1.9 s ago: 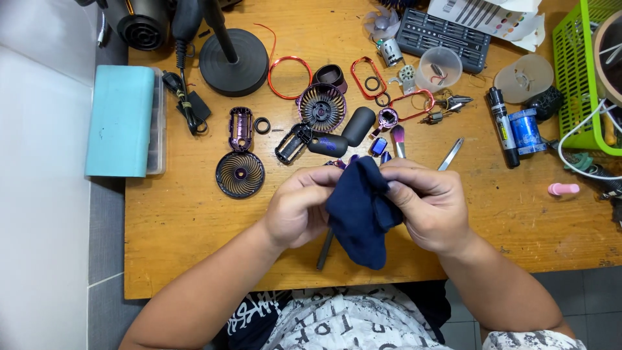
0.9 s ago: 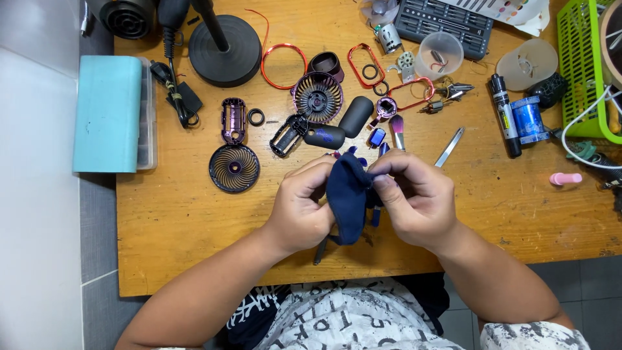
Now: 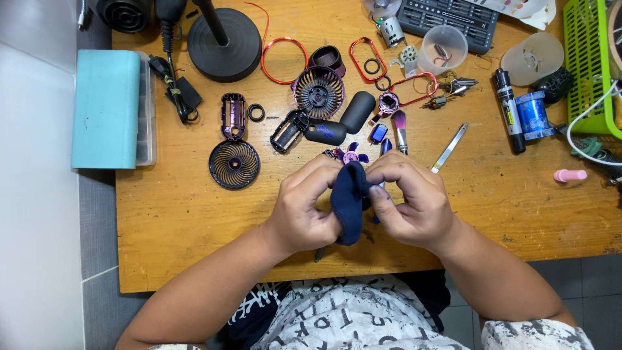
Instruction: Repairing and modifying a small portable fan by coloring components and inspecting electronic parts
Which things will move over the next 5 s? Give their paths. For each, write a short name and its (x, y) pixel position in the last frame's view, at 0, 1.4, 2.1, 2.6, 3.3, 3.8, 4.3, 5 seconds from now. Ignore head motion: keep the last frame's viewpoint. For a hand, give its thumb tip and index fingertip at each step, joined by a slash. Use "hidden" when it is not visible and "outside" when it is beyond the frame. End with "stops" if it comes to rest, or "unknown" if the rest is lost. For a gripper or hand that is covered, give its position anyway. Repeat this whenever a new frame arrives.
navy blue cloth: (350, 199) (347, 195) (346, 198) (355, 207) (344, 213) (347, 202) (348, 209) (349, 197)
left hand: (360, 185)/(349, 191) (355, 181)/(351, 196) (363, 185)/(362, 201) (374, 198)/(373, 208) (346, 202)/(354, 192) (352, 189)/(350, 190) (354, 190)/(350, 192) (359, 194)/(352, 182)

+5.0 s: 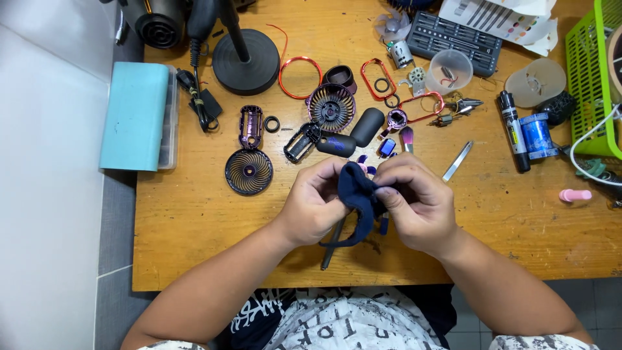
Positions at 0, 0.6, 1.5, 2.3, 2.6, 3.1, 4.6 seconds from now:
navy blue cloth: (358, 197) (361, 202) (369, 218) (356, 204) (355, 220) (365, 218) (367, 214)
left hand: (367, 195)/(361, 184) (376, 203)/(374, 202) (376, 201)/(376, 198) (370, 196)/(376, 193) (370, 201)/(369, 200) (374, 199)/(375, 189) (356, 198)/(363, 195)
right hand: (378, 186)/(378, 184) (383, 191)/(385, 181) (384, 200)/(374, 197) (387, 193)/(385, 193) (382, 200)/(381, 199) (385, 190)/(385, 187) (381, 199)/(377, 197)

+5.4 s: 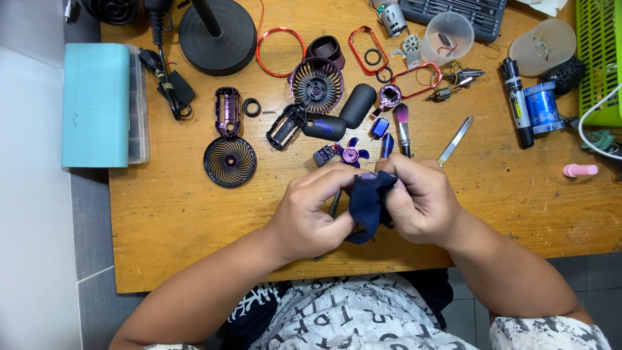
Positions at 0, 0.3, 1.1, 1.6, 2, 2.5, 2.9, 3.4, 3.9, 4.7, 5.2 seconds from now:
navy blue cloth: (367, 203) (364, 205) (370, 223) (368, 224) (361, 225) (380, 211) (357, 210) (360, 193) (359, 192) (368, 184) (392, 195)
left hand: (363, 192)/(369, 185) (359, 188)/(367, 185) (371, 194)/(369, 193) (368, 191)/(367, 192) (364, 187)/(359, 177) (354, 180)/(359, 177) (338, 176)/(343, 173) (335, 190)/(338, 185) (318, 206)/(318, 201) (364, 201)/(364, 184) (349, 182)/(346, 166)
right hand: (391, 176)/(384, 196) (382, 180)/(376, 194) (390, 180)/(371, 193) (387, 176)/(369, 193) (380, 181)/(361, 191) (396, 171)/(383, 196) (384, 181)/(376, 182) (389, 168)/(381, 163) (380, 182)/(377, 178) (370, 191)/(372, 186) (429, 161)/(431, 151)

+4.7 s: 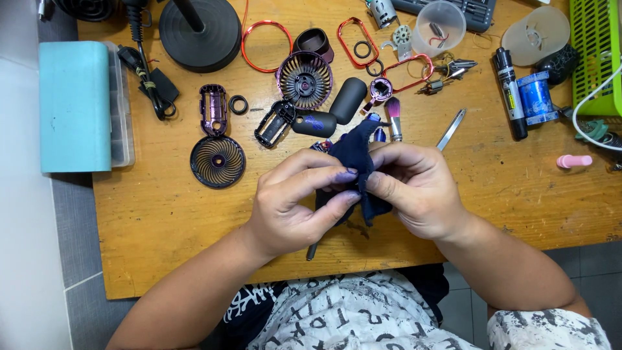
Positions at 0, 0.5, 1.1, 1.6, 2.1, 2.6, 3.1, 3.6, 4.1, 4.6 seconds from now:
navy blue cloth: (358, 170) (384, 179) (465, 164) (479, 145) stops
blue and gray marker pen: hidden hidden (375, 173) (377, 177) (378, 180) (368, 177) (392, 135) (407, 115) (471, 199) (427, 193)
blue marker cap: (386, 140) (386, 140) (386, 140) (384, 141) (383, 141) (381, 148) (378, 155) (375, 164) stops
small dark purple plastic strip: hidden (337, 162) hidden hidden hidden (327, 146) (329, 155) (345, 168) (359, 185) (355, 186)
left hand: (354, 188)/(353, 171) (338, 168)/(335, 151) (322, 146)/(323, 140) (336, 162)/(331, 163) (328, 165)/(328, 148) (316, 159)/(318, 137) (319, 166)/(320, 117) (342, 183)/(324, 123) (357, 199)/(328, 145) (349, 196)/(340, 139)
right hand: (361, 176)/(363, 170) (423, 142)/(425, 131) (469, 129)/(473, 108) (350, 172)/(351, 154) (397, 160)/(375, 147) (378, 177)/(364, 165) (391, 148)/(378, 141) (400, 130)/(390, 121) (436, 203)/(430, 182) (397, 209)/(407, 200)

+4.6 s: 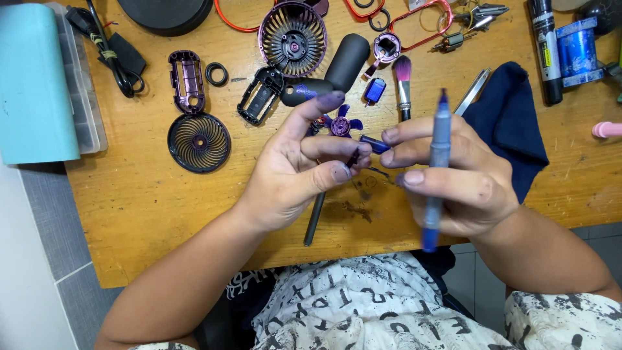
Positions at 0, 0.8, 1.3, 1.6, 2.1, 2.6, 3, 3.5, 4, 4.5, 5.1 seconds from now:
blue and gray marker pen: (437, 170) (411, 175) (489, 182) (491, 187) (481, 197) (491, 191) (491, 196) (488, 196) (487, 195) (483, 193) (482, 194)
small dark purple plastic strip: (353, 158) (367, 175) (361, 158) (364, 162) (365, 162) (368, 164) (368, 166) (367, 164) stops
left hand: (345, 172)/(336, 102) (354, 183)/(351, 114) (358, 175)/(321, 120) (361, 178)/(328, 131) (361, 177)/(329, 139) (363, 178)/(332, 140) (364, 178)/(332, 140) (362, 176)/(333, 141) (361, 177)/(334, 145) (360, 176)/(316, 141) (359, 176)/(313, 138)
right hand: (401, 189)/(414, 181) (374, 189)/(390, 184) (446, 186)/(434, 156) (439, 191)/(423, 166) (421, 197)/(414, 172) (432, 192)/(419, 169) (430, 195)/(421, 174) (429, 195)/(419, 169) (428, 192)/(420, 168) (425, 188)/(419, 165) (421, 192)/(415, 169)

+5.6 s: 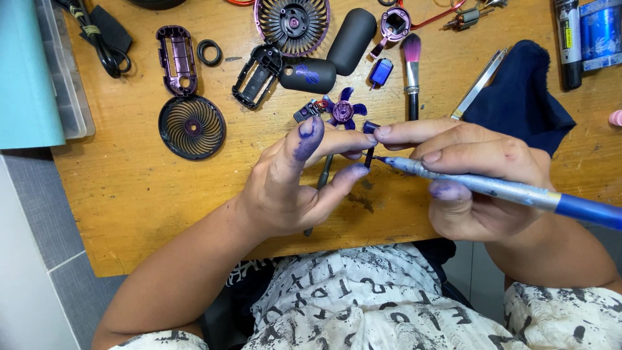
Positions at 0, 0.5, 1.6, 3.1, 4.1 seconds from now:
blue and gray marker pen: (505, 190) (476, 168) (471, 190) (431, 192) (431, 182)
small dark purple plastic strip: (369, 157) (367, 187) (368, 195) (367, 173) (375, 172)
left hand: (360, 171)/(310, 125) (354, 202)/(315, 70) (359, 212)/(290, 102) (356, 181)/(345, 78) (362, 181)/(344, 79)
right hand: (443, 184)/(433, 160) (450, 165)/(455, 154) (424, 186)/(443, 179) (387, 191)/(402, 183) (390, 187)/(405, 176)

